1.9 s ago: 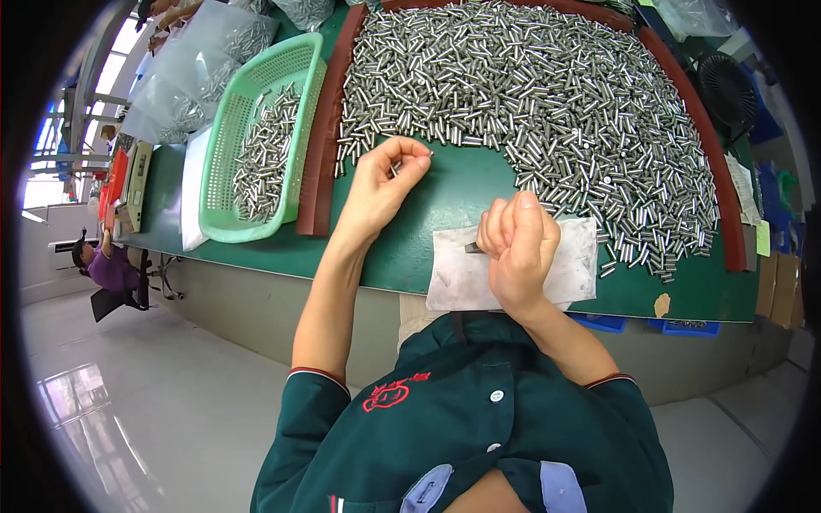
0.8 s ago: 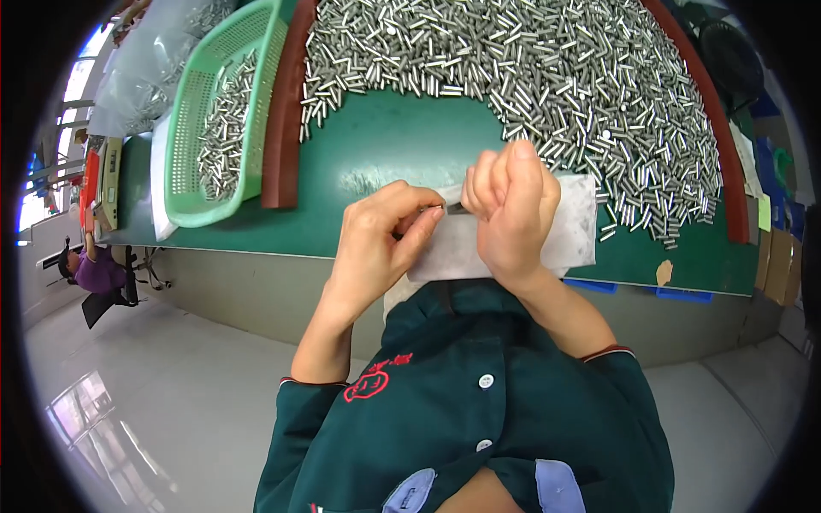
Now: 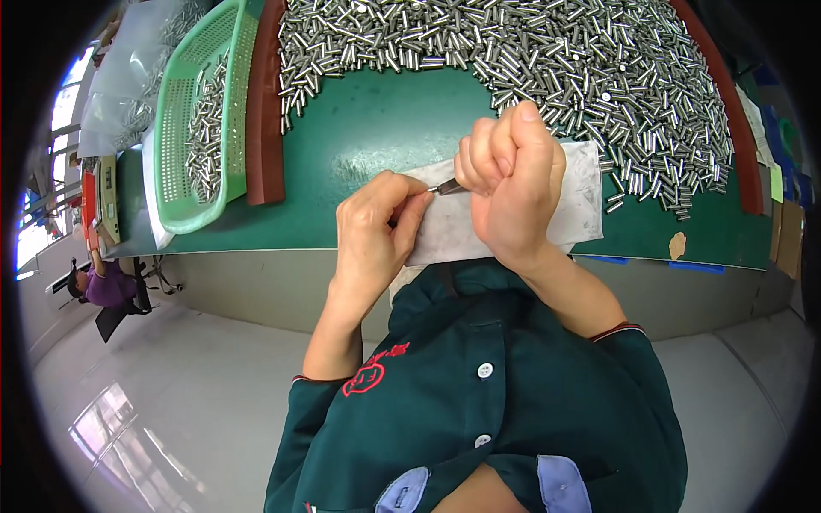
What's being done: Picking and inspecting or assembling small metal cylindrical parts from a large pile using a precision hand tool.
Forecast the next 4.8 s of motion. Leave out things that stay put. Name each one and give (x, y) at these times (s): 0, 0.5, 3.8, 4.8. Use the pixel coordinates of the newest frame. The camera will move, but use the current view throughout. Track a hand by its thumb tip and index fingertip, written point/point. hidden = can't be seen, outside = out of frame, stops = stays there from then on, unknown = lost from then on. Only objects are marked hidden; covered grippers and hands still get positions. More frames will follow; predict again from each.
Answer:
left hand: (421, 197)/(413, 197) (420, 197)/(414, 196) (374, 78)/(361, 75) (374, 95)/(370, 91)

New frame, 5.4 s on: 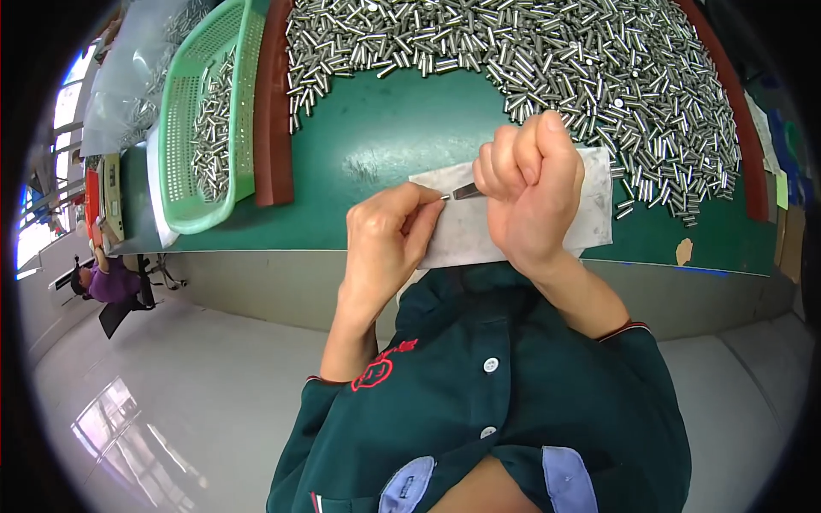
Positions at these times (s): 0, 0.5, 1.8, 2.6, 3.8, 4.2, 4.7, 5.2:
small metal blade tool: (467, 191) hidden (458, 206) (455, 201) hidden (450, 192) (451, 193) hidden
handful of steel pins: hidden hidden hidden (342, 109) hidden hidden (359, 105) hidden
left hand: (430, 203)/(427, 200) (431, 203)/(426, 201) (427, 197)/(423, 198) (375, 82)/(373, 94) (376, 93)/(381, 84) (361, 85)/(375, 79) (335, 75)/(359, 88) (383, 80)/(375, 79)

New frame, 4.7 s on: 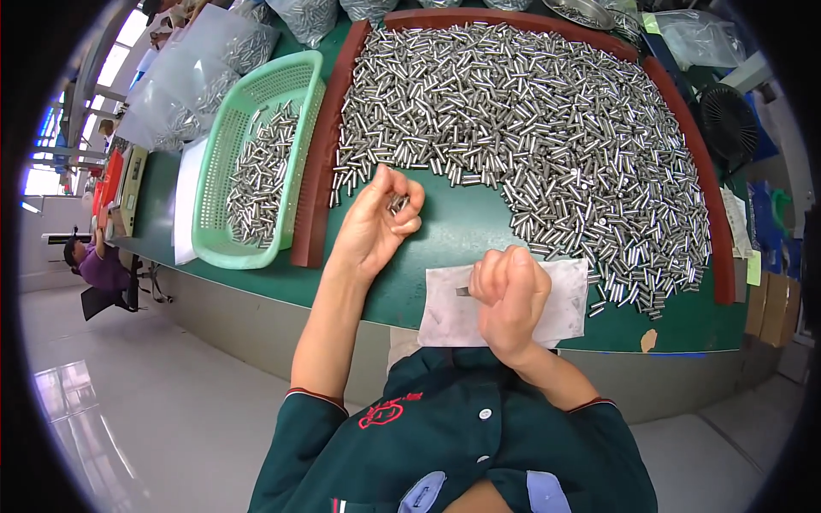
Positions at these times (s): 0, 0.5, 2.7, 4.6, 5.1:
small steel pin: hidden hidden hidden (410, 188) (453, 284)
handful of steel pins: (399, 203) hidden hidden (380, 201) hidden
left hand: (384, 171)/(401, 188) (417, 180)/(411, 178) (389, 168)/(388, 160) (402, 191)/(408, 189) (444, 289)/(437, 286)

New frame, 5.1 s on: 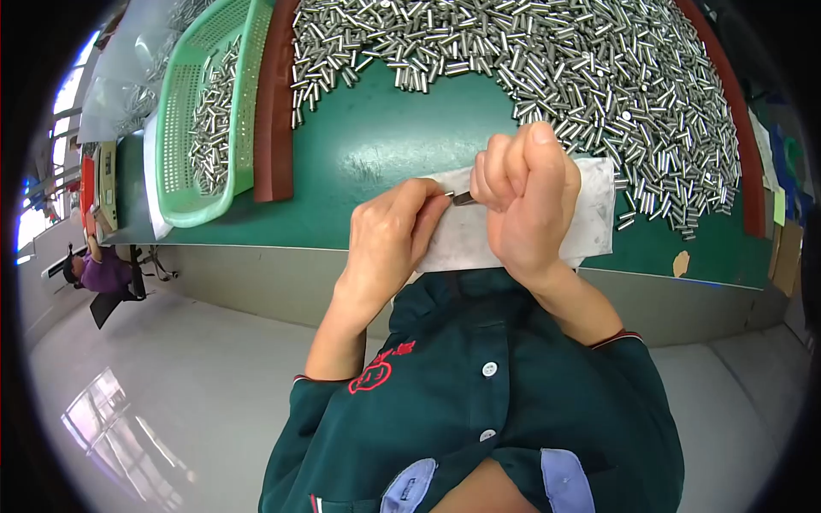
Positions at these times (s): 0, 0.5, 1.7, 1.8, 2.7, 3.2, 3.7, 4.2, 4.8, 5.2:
small steel pin: (449, 195) (449, 196) (425, 186) (402, 173) hidden hidden hidden hidden hidden hidden
handful of steel pins: hidden hidden (385, 201) (366, 194) (225, 151) (182, 141) hidden hidden hidden hidden
left hand: (438, 202)/(430, 199) (439, 203)/(433, 201) (418, 191)/(416, 194) (388, 169)/(405, 166) (132, 130)/(147, 110) (140, 144)/(166, 111) (301, 86)/(291, 92) (354, 88)/(341, 89) (362, 85)/(357, 79) (365, 88)/(367, 74)

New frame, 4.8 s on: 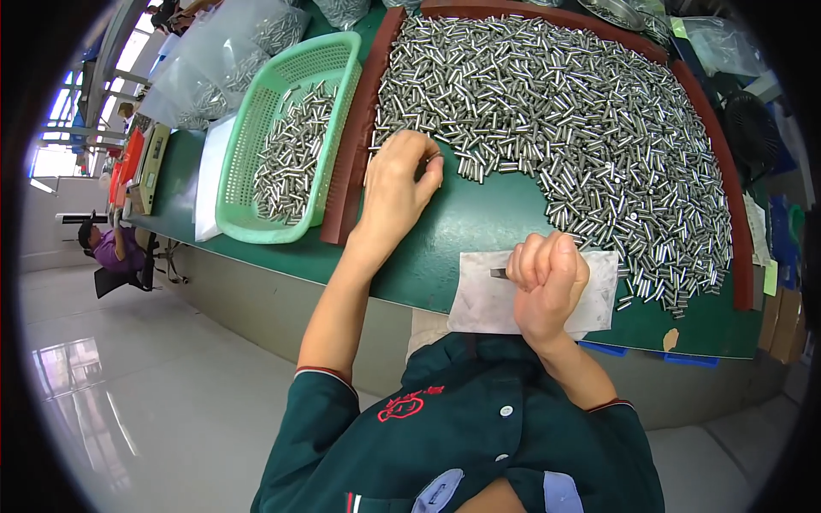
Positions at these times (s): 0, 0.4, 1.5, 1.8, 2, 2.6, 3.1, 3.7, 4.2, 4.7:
pair of steel pins: hidden (440, 165) (470, 214) (480, 250) (486, 272) (485, 270) (487, 271) (479, 259) (472, 249) (441, 232)
left hand: (430, 165)/(427, 158) (436, 170)/(439, 159) (459, 217)/(468, 207) (471, 281)/(482, 267) (475, 282)/(480, 269) (473, 278)/(477, 269) (475, 277)/(476, 271) (466, 277)/(476, 267) (470, 256)/(471, 246) (428, 228)/(435, 220)
right hand: (558, 239)/(541, 279) (556, 240)/(539, 281) (564, 233)/(545, 274) (567, 229)/(546, 269) (571, 228)/(552, 270) (574, 224)/(558, 272) (560, 227)/(540, 271) (555, 231)/(538, 276) stops

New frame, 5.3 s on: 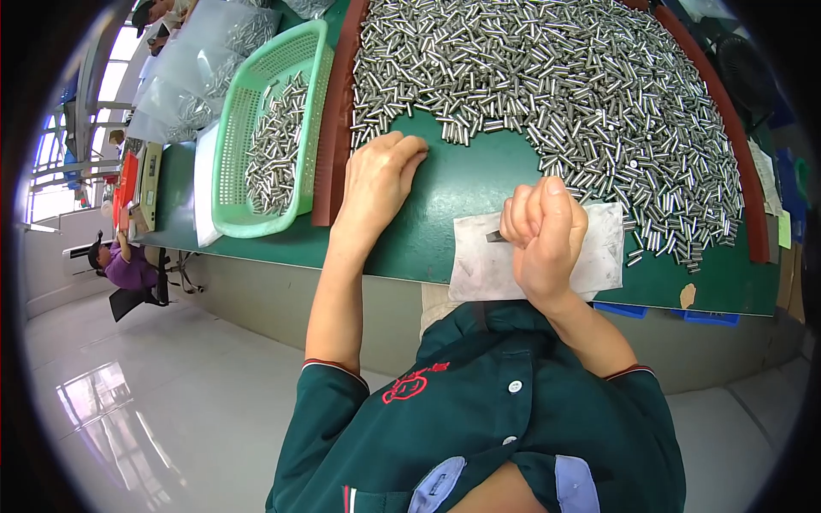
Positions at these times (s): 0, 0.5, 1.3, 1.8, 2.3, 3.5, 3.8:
left hand: (417, 153)/(420, 144) (429, 160)/(430, 154) (447, 137)/(441, 133) (424, 128)/(435, 122) (428, 132)/(438, 126) (429, 156)/(425, 160) (412, 149)/(416, 143)

